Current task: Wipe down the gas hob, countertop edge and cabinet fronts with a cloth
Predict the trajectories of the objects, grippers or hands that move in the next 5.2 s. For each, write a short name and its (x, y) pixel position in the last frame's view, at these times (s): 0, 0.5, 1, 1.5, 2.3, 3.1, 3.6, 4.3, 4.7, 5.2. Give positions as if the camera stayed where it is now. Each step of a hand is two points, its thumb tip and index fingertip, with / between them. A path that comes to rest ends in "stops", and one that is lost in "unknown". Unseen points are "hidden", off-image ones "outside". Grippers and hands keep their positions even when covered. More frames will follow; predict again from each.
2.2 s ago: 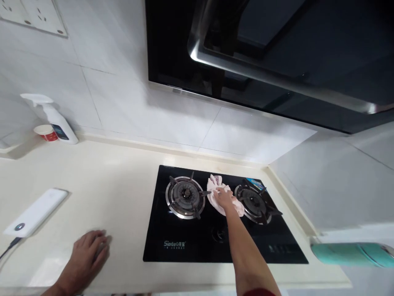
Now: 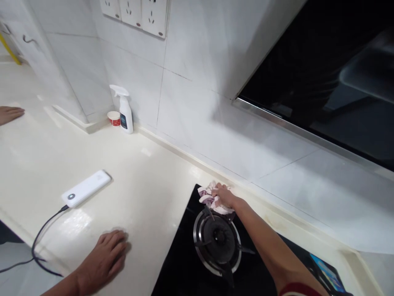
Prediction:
pink cloth: (214, 199) (188, 188) (164, 222) (136, 288) (150, 263) outside (116, 268) (146, 255) (151, 242) (177, 195)
left hand: (121, 255)/(128, 248) (120, 256)/(127, 250) (120, 251)/(127, 244) (119, 249)/(124, 245) (108, 241)/(114, 235) (109, 239)/(115, 232) (101, 236)/(109, 229) (96, 238)/(103, 233) (101, 240)/(107, 235) (100, 242)/(106, 237)
right hand: (215, 204)/(212, 198) (178, 191)/(180, 185) (146, 233)/(153, 220) outside (128, 276)/(139, 268) outside (90, 285)/(102, 273) (173, 281)/(185, 266) (137, 233)/(156, 231) (172, 189)/(185, 186)

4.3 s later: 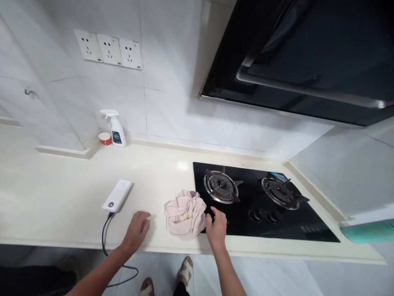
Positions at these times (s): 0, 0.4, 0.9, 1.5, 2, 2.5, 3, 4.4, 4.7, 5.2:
pink cloth: (185, 215) (184, 209) (185, 175) (151, 158) (158, 207) (183, 161) (182, 193) (182, 235) stops
left hand: (148, 220)/(150, 217) (150, 222)/(152, 218) (150, 224)/(153, 218) (151, 226)/(154, 218) (149, 227)/(150, 213) (147, 223)/(149, 212) (147, 222)/(148, 213) (123, 203)/(112, 192) (123, 203)/(114, 191) (116, 202)/(107, 190)
right hand: (209, 214)/(211, 207) (171, 208)/(183, 202) (179, 173)/(187, 167) (147, 161)/(146, 156) (153, 214)/(147, 203) (182, 164)/(181, 158) (178, 201)/(179, 191) (178, 251)/(179, 235) stops

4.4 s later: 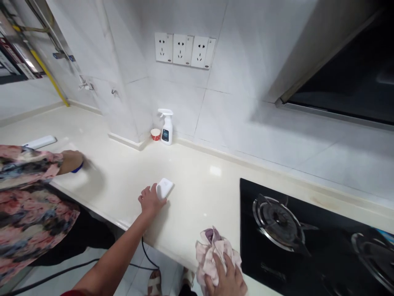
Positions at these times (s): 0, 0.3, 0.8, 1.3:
white power bank: (159, 192) (160, 192) (156, 191) (149, 192)
left hand: (163, 199)/(155, 185) (163, 199)/(156, 185) (158, 197)/(152, 182) (151, 197)/(144, 183)

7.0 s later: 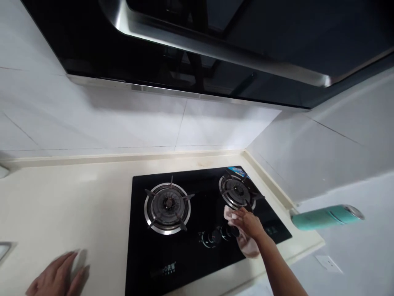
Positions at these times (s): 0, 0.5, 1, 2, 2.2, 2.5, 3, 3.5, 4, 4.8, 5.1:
pink cloth: (242, 232) (213, 205) (204, 191) (187, 261) (169, 280) outside (113, 194) (55, 226) outside (110, 242) outside
right hand: (233, 219)/(230, 215) (205, 206)/(201, 202) (194, 182)/(202, 179) (183, 253)/(191, 244) (161, 272)/(172, 257) outside/(105, 292) (104, 190)/(116, 182) (38, 233)/(43, 220) outside (105, 235)/(117, 223) outside/(45, 295)

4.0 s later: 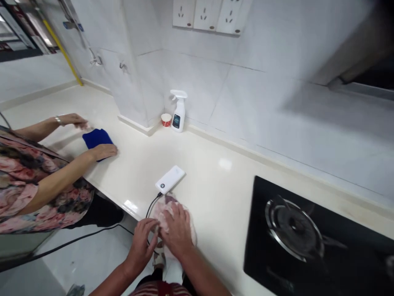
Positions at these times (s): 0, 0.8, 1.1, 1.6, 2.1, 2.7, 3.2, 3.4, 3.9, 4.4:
pink cloth: (172, 219) (241, 207) (201, 211) (194, 247) outside (219, 280) (289, 284) (284, 279) (236, 248) (228, 199)
left hand: (155, 232)/(158, 223) (163, 240)/(168, 234) (157, 239)/(160, 234) (175, 234)/(175, 229) (183, 239)/(182, 235) (193, 237)/(193, 234) (186, 233)/(186, 229) (186, 222)/(188, 220) (185, 221)/(190, 218) (181, 235)/(186, 224)
right hand: (161, 226)/(163, 210) (243, 201)/(245, 197) (189, 216)/(196, 205) (191, 251)/(189, 244) outside (219, 284)/(228, 264) outside (282, 271)/(305, 274) (226, 238)/(242, 231) (220, 190)/(230, 185)

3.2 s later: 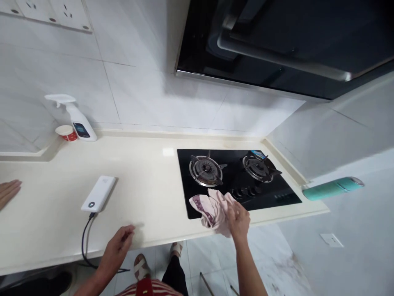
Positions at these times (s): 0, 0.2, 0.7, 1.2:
pink cloth: (213, 210) (212, 210) (181, 214) (165, 183)
left hand: (132, 236)/(133, 233) (130, 227)/(133, 223) (130, 227)/(135, 220) (131, 242)/(132, 229)
right hand: (229, 206)/(234, 202) (209, 206)/(219, 198) (173, 213)/(181, 199) (156, 180)/(163, 171)

